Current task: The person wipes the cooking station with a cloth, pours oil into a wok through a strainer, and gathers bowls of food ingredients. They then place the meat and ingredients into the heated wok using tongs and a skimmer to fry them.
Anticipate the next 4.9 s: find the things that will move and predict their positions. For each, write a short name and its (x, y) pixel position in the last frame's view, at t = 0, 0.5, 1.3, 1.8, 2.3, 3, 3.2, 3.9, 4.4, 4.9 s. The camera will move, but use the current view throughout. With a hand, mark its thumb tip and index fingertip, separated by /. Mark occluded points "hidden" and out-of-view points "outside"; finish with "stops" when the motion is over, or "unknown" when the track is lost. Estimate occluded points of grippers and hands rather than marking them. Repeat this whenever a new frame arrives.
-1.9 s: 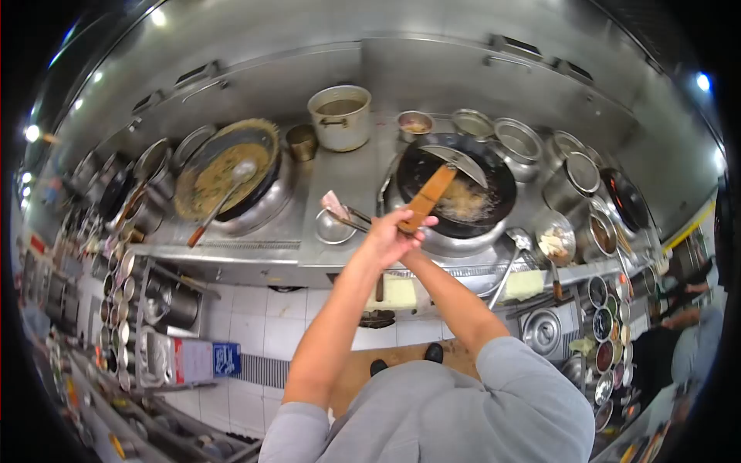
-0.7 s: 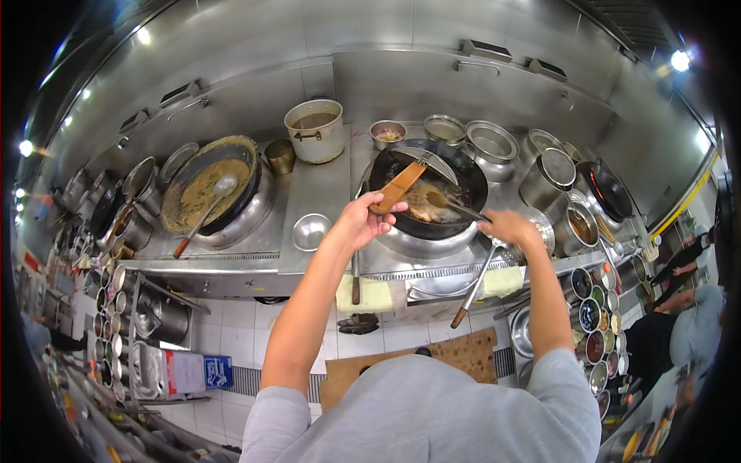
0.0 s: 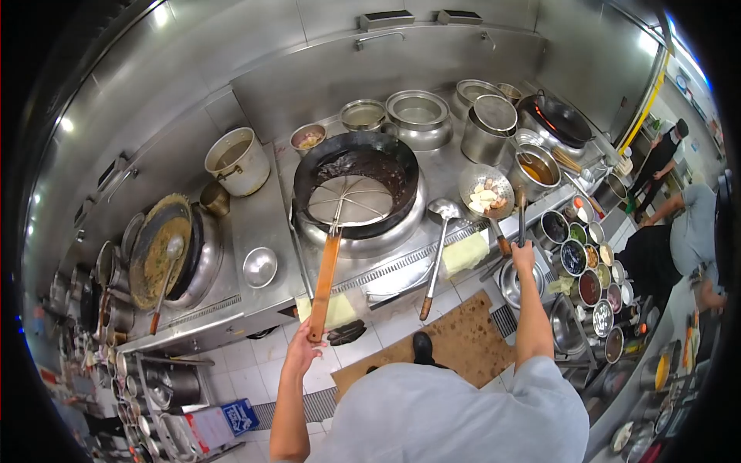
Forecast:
metal tongs with black grips: (521, 218) (499, 226) (507, 205) (510, 205) (513, 188) (511, 201) (518, 214) (532, 203) (529, 199) (530, 209)
perforated metal skimmer: (487, 197) (487, 197) (475, 169) (471, 176) (469, 167) (460, 177) (473, 186) (487, 180) (489, 181) (488, 190)
mixed pork and pale vegetable chunks: (486, 199) (486, 199) (475, 174) (473, 180) (471, 169) (463, 182) (469, 192) (489, 184) (487, 185) (487, 199)
left hand: (310, 328)/(314, 314) (314, 377)/(316, 375) (360, 365)/(362, 364) (459, 301)/(455, 297) (469, 290)/(471, 285) (443, 191)/(442, 183) (461, 181)/(462, 176) (484, 187)/(483, 179) (458, 177)/(453, 172) (481, 186)/(476, 179)
right hand: (514, 239)/(524, 240) (494, 235)/(491, 241) (495, 220)/(492, 222) (504, 229)/(502, 222) (511, 218)/(507, 208) (511, 236)/(504, 224) (519, 248)/(510, 236) (538, 234)/(527, 225) (538, 230)/(526, 223) (540, 241)/(528, 233)

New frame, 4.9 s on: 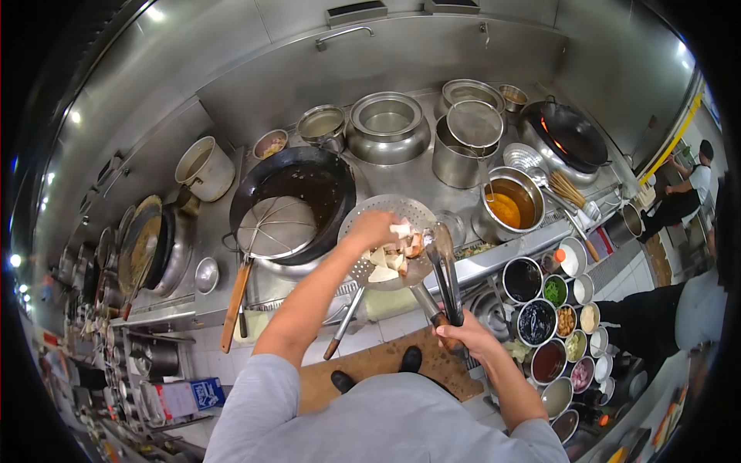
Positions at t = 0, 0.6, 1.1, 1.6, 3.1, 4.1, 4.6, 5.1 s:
mesh strainer with wooden handle: (255, 245) (255, 245) (259, 244) (243, 257) (259, 257) stops
metal tongs with black grips: (446, 278) (429, 274) (338, 193) (290, 177) (453, 360) outside outside outside
perforated metal skimmer: (393, 244) (384, 236) (332, 167) (297, 160) (438, 225) stops
mixed pork and pale vegetable chunks: (394, 253) (377, 239) (307, 179) (279, 193) (269, 200) hidden hidden hidden
small empty steel bowl: (207, 274) (207, 274) (207, 274) (207, 274) (207, 274) (332, 402) (441, 462) hidden
left hand: (395, 234)/(394, 222) (246, 243)/(241, 231) (218, 332)/(220, 322) (206, 347)/(205, 335) (219, 330)/(222, 327) unknown
right hand: (439, 328)/(439, 306) (416, 320)/(422, 300) (332, 229)/(340, 222) (301, 211)/(311, 195) (435, 376)/(444, 376) unknown

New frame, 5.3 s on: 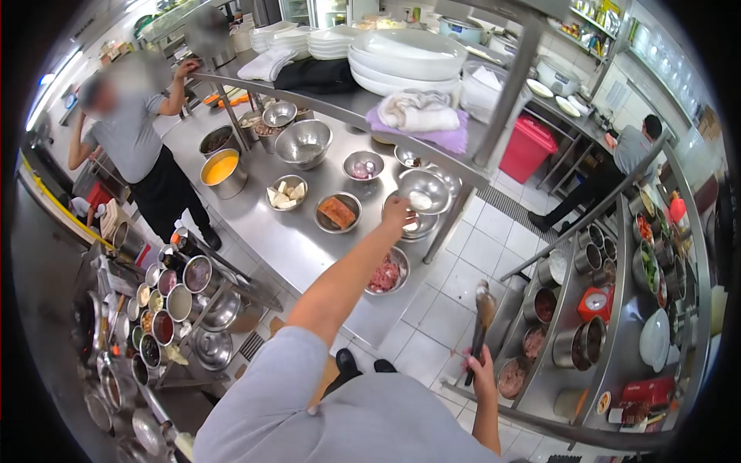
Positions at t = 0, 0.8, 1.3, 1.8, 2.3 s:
metal tongs with black grips: (480, 326) (331, 309) (302, 362) (224, 440) (257, 461)
small empty steel bowl: (424, 191) (410, 212) stops
left hand: (408, 197)/(407, 198) (293, 371)/(292, 367) (305, 459)/(300, 457) (234, 430)/(239, 424) outside
right hand: (469, 357)/(472, 342) (357, 338)/(343, 317) (327, 362)/(325, 359) (253, 441)/(239, 434) (262, 247)/(262, 224)

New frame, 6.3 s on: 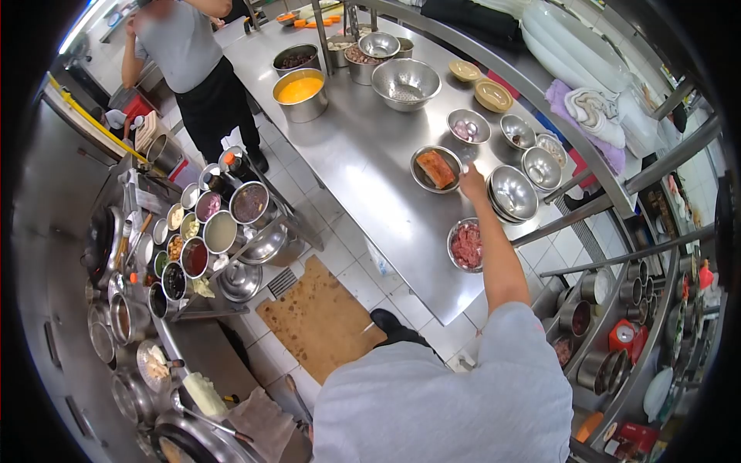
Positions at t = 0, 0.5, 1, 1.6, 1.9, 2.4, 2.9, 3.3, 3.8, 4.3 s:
metal tongs with black grips: hidden hidden (299, 399) (327, 452) outside outside (308, 455) (284, 415) (277, 291) (298, 172)
steel bowl with orange meat slab: (437, 169) (435, 199) (427, 210) hidden hidden hidden hidden (424, 209) stops
right hand: (463, 168)/(467, 158) (460, 199)/(464, 191) (448, 202)/(455, 189) (235, 299)/(222, 292) (221, 349)/(214, 347) (270, 355)/(269, 355) (288, 332)/(287, 331) (278, 396)/(270, 394) (284, 297)/(287, 290) (300, 181)/(306, 178)

